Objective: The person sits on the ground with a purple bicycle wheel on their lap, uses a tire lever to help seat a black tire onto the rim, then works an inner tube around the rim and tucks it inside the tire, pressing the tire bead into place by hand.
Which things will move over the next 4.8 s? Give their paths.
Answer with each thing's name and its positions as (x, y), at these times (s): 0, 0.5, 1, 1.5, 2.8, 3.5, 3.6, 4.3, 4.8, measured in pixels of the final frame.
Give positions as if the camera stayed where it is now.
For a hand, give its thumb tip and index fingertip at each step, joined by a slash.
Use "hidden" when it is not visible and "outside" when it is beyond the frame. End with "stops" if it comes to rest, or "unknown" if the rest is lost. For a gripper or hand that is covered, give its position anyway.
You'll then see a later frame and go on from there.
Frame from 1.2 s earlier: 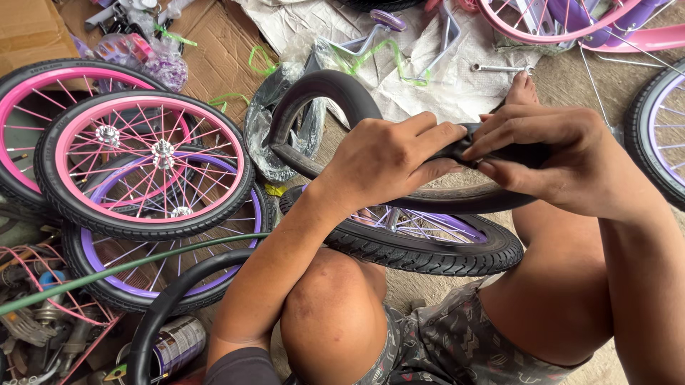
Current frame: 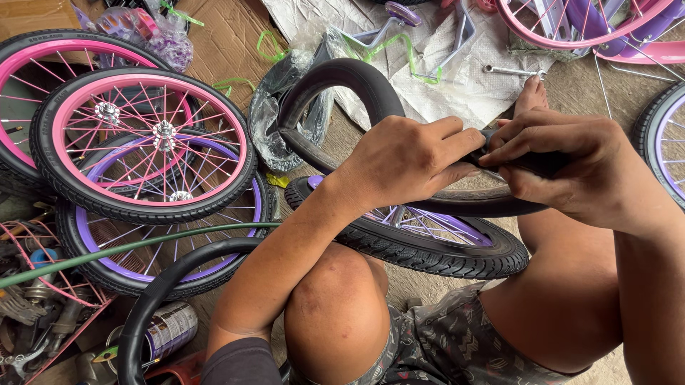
left hand: (471, 176)/(473, 142) (468, 176)/(471, 144) (471, 176)/(471, 145) (473, 178)/(473, 146) (475, 179)/(475, 148) (470, 185)/(469, 154) stops

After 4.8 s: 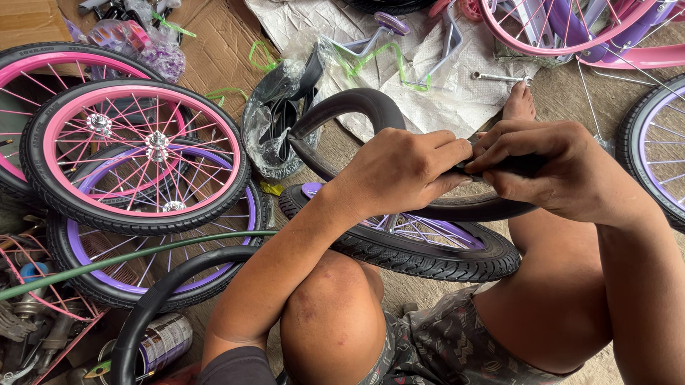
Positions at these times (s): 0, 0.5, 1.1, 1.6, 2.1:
black inner tube: (449, 209) (449, 208) (422, 194) (442, 204) (449, 207)
left hand: (464, 185)/(462, 156) (465, 185)/(462, 155) (430, 92)/(418, 71) (455, 28)/outside outside
right hand: (494, 183)/(479, 171) (495, 181)/(480, 171) (498, 164)/(499, 83) (522, 120)/(505, 111) (602, 46)/(576, 74)

